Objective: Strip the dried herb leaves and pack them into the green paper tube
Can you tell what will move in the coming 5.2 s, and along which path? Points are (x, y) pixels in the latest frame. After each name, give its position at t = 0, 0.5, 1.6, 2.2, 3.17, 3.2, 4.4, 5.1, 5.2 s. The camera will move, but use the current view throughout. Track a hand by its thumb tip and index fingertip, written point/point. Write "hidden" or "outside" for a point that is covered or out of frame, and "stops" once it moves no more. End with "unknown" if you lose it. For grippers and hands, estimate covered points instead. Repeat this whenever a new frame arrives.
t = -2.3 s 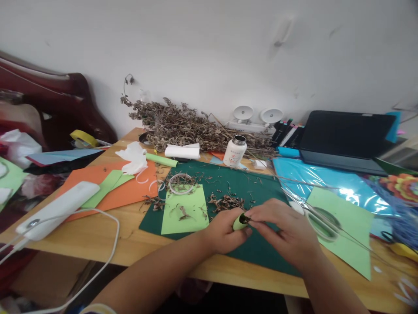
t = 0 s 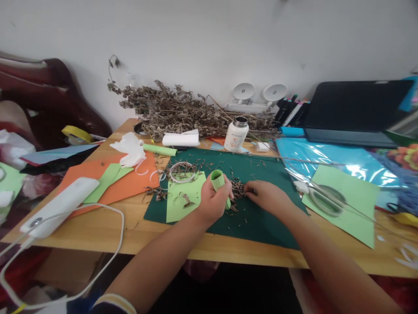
green paper tube: (220, 188) (252, 212) (243, 194) (253, 213) (252, 211) (252, 211) (248, 214) (247, 212) (250, 210)
small dried herb sprig: (242, 188) (265, 179) (281, 192) (267, 206) (268, 218) (268, 218) (255, 204) (254, 206) (266, 208)
left hand: (228, 183)/(226, 187) (262, 222)/(259, 220) (253, 201)/(251, 202) (261, 222)/(254, 222) (265, 223)/(263, 218) (266, 224)/(264, 219) (257, 221)/(255, 222) (257, 219)/(252, 222) (258, 219)/(251, 221)
right hand: (249, 192)/(245, 194) (266, 181)/(263, 180) (272, 190)/(266, 186) (272, 204)/(270, 200) (277, 221)/(278, 224) (276, 221)/(276, 222) (262, 206)/(257, 205) (264, 211)/(260, 211) (270, 209)/(267, 210)

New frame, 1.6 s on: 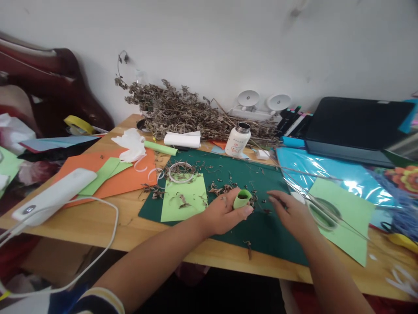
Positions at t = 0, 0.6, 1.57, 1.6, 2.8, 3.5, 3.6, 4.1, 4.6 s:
green paper tube: (242, 201) (250, 221) (249, 218) (249, 218) (244, 221) stops
small dried herb sprig: (280, 201) (264, 214) (264, 227) (264, 227) (253, 211) (252, 214) (263, 217) (253, 216) (254, 216)
left hand: (251, 208)/(248, 209) (257, 230)/(249, 230) (261, 231)/(259, 226) (262, 233)/(260, 228) (253, 229)/(251, 230) (253, 227)/(248, 229) (254, 227)/(246, 228) (252, 228)/(247, 230) (253, 230)/(244, 228)
right hand: (270, 199)/(265, 195) (269, 213)/(267, 208) (273, 231)/(274, 234) (272, 230)/(272, 231) (260, 214)/(255, 213) (262, 220)/(258, 219) (268, 218)/(265, 219) (261, 217)/(256, 219) (256, 225)/(252, 226)

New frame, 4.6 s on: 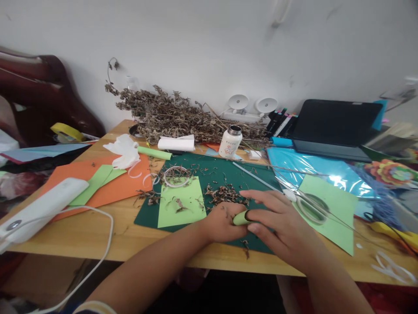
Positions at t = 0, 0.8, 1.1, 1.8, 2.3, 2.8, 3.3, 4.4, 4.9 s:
right hand: (250, 223)/(247, 226) (260, 214)/(253, 217) (253, 219)/(248, 226) (260, 213)/(255, 215) (250, 219)/(246, 223) (261, 218)/(256, 213) (258, 224)/(247, 222) (255, 222)/(246, 226) (263, 220)/(248, 212)

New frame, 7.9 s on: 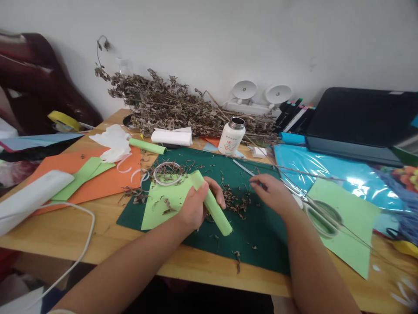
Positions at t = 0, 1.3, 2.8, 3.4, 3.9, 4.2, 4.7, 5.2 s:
green paper tube: (210, 203) (181, 180) (248, 215) (236, 203) (238, 203) (233, 202) (224, 201) (229, 207)
handful of dried herb leaves: (233, 200) (210, 208) (269, 187) (255, 187) (256, 176) (234, 184) (230, 189) (230, 189)
left hand: (207, 182)/(217, 190) (172, 161)/(183, 171) (259, 226)/(246, 226) (246, 212)/(238, 215) (248, 212)/(239, 214) (243, 208)/(237, 212) (238, 203)/(232, 205) (245, 217)/(235, 218)
right hand: (253, 187)/(248, 185) (216, 212)/(211, 204) (267, 184)/(261, 179) (257, 191)/(255, 183) (259, 176)/(261, 174) (233, 185)/(235, 188) (248, 180)/(243, 175) (242, 196)/(234, 181)

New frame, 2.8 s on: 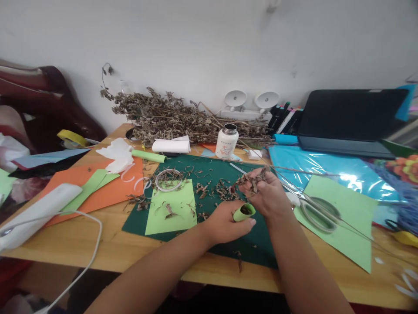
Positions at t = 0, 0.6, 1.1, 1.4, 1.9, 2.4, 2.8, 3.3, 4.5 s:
green paper tube: (243, 213) (232, 202) (234, 202) (229, 201) (220, 201) (225, 206) (233, 217) (234, 213) (231, 218)
handful of dried herb leaves: (253, 182) (243, 184) (246, 175) (231, 186) (227, 191) stops
left hand: (254, 222)/(242, 223) (241, 210)/(234, 213) (243, 210)/(235, 212) (239, 207)/(233, 211) (234, 202)/(228, 205) (240, 214)/(232, 216) (246, 227)/(237, 229) (245, 227)/(237, 225) (244, 224)/(239, 225)
right hand: (254, 181)/(251, 178) (245, 187)/(246, 182) (249, 175)/(251, 173) (230, 187)/(232, 189) (244, 180)/(239, 176) (239, 196)/(231, 183) (242, 184)/(238, 180) (246, 201)/(246, 199) (235, 210)/(230, 213)

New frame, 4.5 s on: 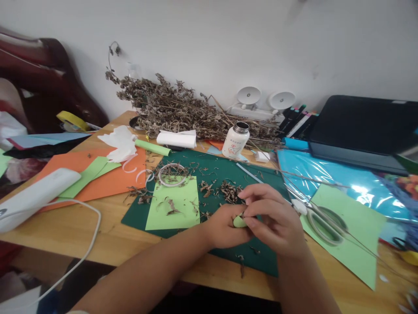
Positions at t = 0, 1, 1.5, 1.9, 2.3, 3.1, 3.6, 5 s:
green paper tube: (239, 222) (241, 223) (242, 223) (244, 221) (242, 218) (242, 218) (244, 221) (243, 213)
right hand: (249, 216)/(244, 219) (267, 239)/(245, 224) (260, 234)/(249, 233) (283, 228)/(259, 215) (271, 233)/(254, 219) (255, 228)/(250, 229) (260, 241)/(247, 225) (256, 203)/(253, 203)

